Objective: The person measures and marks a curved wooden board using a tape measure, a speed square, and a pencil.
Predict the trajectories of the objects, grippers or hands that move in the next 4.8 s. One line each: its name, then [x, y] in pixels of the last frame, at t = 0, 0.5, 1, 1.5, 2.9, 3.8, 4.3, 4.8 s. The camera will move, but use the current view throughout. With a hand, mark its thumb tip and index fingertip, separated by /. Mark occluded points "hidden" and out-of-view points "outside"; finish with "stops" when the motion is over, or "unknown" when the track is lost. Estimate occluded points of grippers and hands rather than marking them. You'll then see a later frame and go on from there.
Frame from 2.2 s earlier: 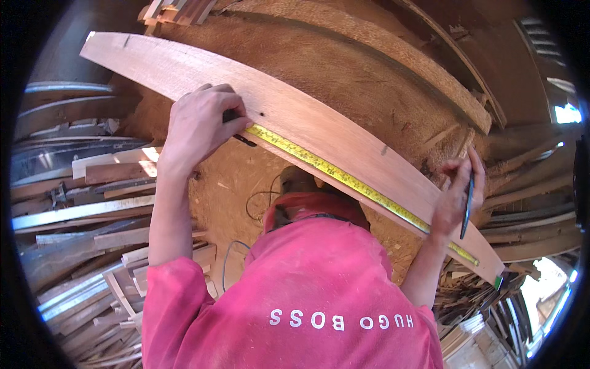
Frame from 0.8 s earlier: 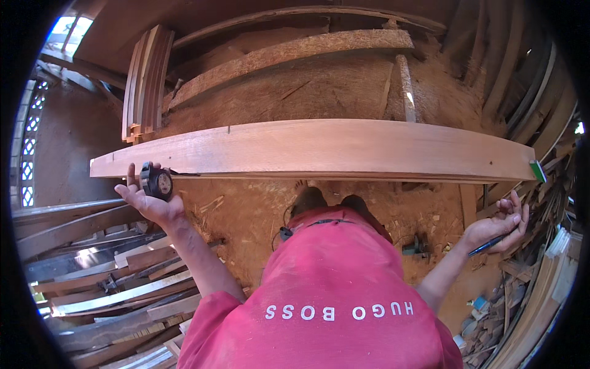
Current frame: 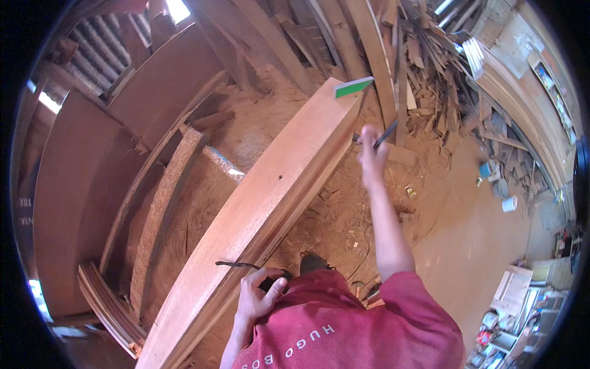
black tape measure with yellow tape: [275, 281] [251, 316] outside [150, 359] [145, 360] stops
steel try square with green handle: [354, 88] [365, 78] [439, 60] [292, 202] [192, 310] [203, 307] stops
dark blue pen: [385, 135] [429, 108] [465, 87] [331, 258] [237, 329] [218, 312] [216, 309] [214, 311]
left hand: [283, 279]/[279, 277] [250, 314]/[257, 307] outside [153, 357]/[142, 353] [161, 280]/[158, 269] [179, 283]/[168, 271] stops
right hand: [363, 129]/[366, 125] [367, 67]/[373, 68] [440, 86]/[448, 91] [324, 239]/[325, 232] [230, 332]/[232, 323] [201, 306]/[205, 302] [203, 303]/[203, 300] [203, 306]/[200, 301]

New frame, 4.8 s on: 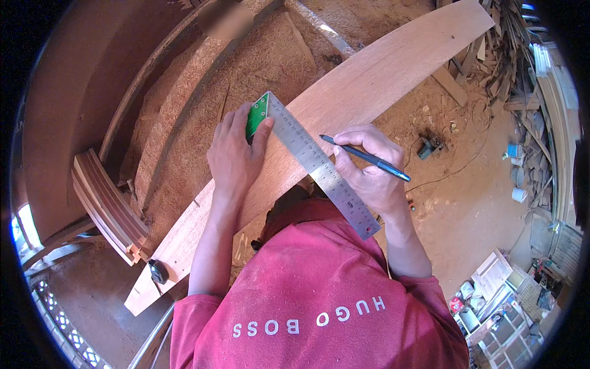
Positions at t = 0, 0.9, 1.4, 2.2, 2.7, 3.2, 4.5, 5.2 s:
steel try square with green handle: [312, 159] [312, 157] [315, 158] [309, 164] [312, 161] [312, 161] [313, 160] [300, 172]
dark blue pen: [366, 158] [348, 150] [349, 156] [400, 174] [372, 155] [360, 148] [349, 152] [404, 185]
left hand: [270, 121]/[247, 105] [272, 121]/[248, 105] [272, 122]/[250, 106] [265, 126]/[244, 111] [267, 124]/[245, 107] [268, 124]/[245, 107] [268, 124]/[245, 107] [255, 137]/[233, 120]
right hand: [339, 150]/[342, 139] [326, 144]/[327, 135] [337, 156]/[345, 152] [373, 164]/[374, 159] [342, 146]/[345, 140] [330, 144]/[336, 136] [331, 151]/[337, 146] [380, 172]/[379, 169]

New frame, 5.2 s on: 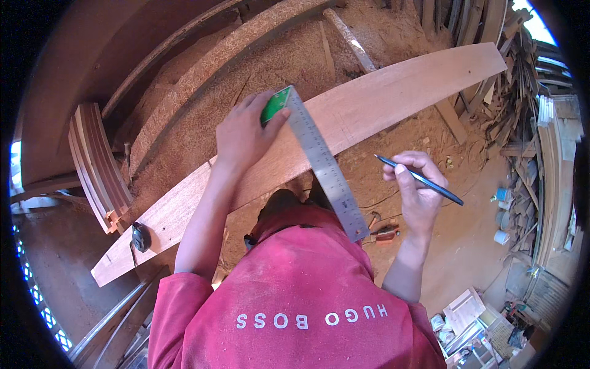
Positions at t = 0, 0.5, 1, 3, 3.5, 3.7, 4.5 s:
steel try square with green handle: [320, 157] [312, 163] stops
dark blue pen: [419, 179] [366, 150] [358, 150] [382, 168] [363, 160] [360, 158] [342, 149]
left hand: [287, 113]/[267, 95] [279, 118]/[260, 99] stops
right hand: [399, 164]/[398, 162] [337, 142]/[339, 137] [330, 141]/[334, 138] [351, 157]/[355, 150] [335, 151]/[338, 145] [331, 150]/[334, 144] [317, 143]/[320, 137]

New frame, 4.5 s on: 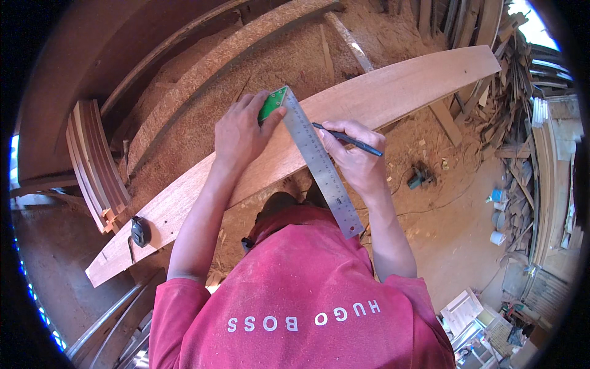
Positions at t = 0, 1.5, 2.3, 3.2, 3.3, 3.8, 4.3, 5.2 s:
steel try square with green handle: [316, 157] [214, 192] [227, 208] stops
dark blue pen: [348, 139] [369, 215] [255, 199] [244, 204] [242, 203] [235, 203] [208, 160] [244, 206]
left hand: [283, 112]/[264, 94] [173, 159]/[163, 145] [193, 169]/[183, 151] stops
right hand: [324, 134]/[327, 128] [346, 207]/[349, 200] [228, 190]/[234, 185] [218, 198]/[225, 192] [218, 197]/[224, 193] [218, 198]/[221, 195] [203, 185]/[216, 183] [220, 196]/[226, 191]

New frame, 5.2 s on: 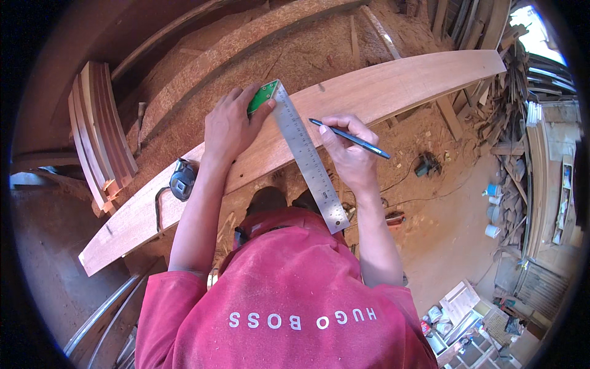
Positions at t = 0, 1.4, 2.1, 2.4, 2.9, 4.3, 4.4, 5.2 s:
steel try square with green handle: [305, 153] [304, 153] [306, 151] [306, 154] [279, 165] stops
dark blue pen: [350, 138] [339, 137] [314, 90] [366, 174] [359, 164] [311, 146] [310, 145] [330, 178]
left hand: [272, 104]/[256, 87] [271, 104]/[254, 88] [274, 104]/[256, 89] [272, 106]/[255, 89] [245, 117]/[229, 102] stops
right hand: [324, 127]/[326, 124] [314, 130]/[316, 124] [306, 117]/[314, 120] [335, 166]/[340, 164] [325, 152]/[329, 147] [285, 143]/[287, 138] [285, 142]/[288, 138] [296, 170]/[305, 167]

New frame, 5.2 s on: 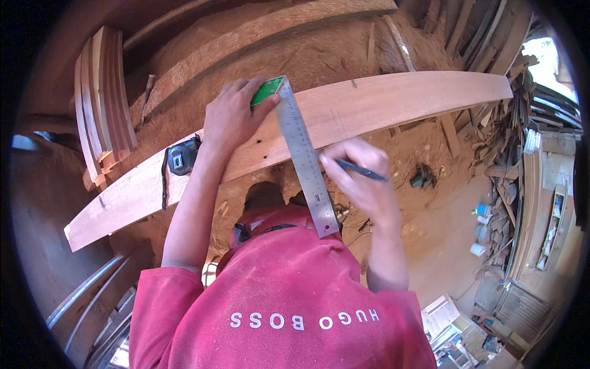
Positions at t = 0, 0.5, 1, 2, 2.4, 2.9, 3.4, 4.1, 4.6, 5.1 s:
steel try square with green handle: [303, 153] [294, 155] [298, 154] [296, 154] [296, 153] [296, 155] [298, 154] [295, 68] [143, 264] [141, 277]
dark blue pen: [357, 170] [374, 165] [358, 157] [342, 136] [341, 135] [335, 129] [314, 98] [449, 197] [263, 236] [135, 243]
left hand: [275, 99]/[259, 80] [268, 101]/[254, 82] [271, 100]/[256, 81] [269, 101]/[255, 82] [269, 100]/[255, 82] [269, 99]/[256, 81] [269, 100]/[256, 80] [249, 74]/[229, 69] [193, 257]/[175, 257] [159, 274]/[142, 268]
right hand: [325, 157]/[333, 156] [346, 153]/[348, 148] [333, 146]/[336, 139] [313, 128]/[318, 123] [312, 129]/[316, 124] [308, 125]/[312, 122] [307, 128]/[315, 128] [437, 182]/[422, 189] [244, 232]/[237, 207] [137, 253]/[135, 245]

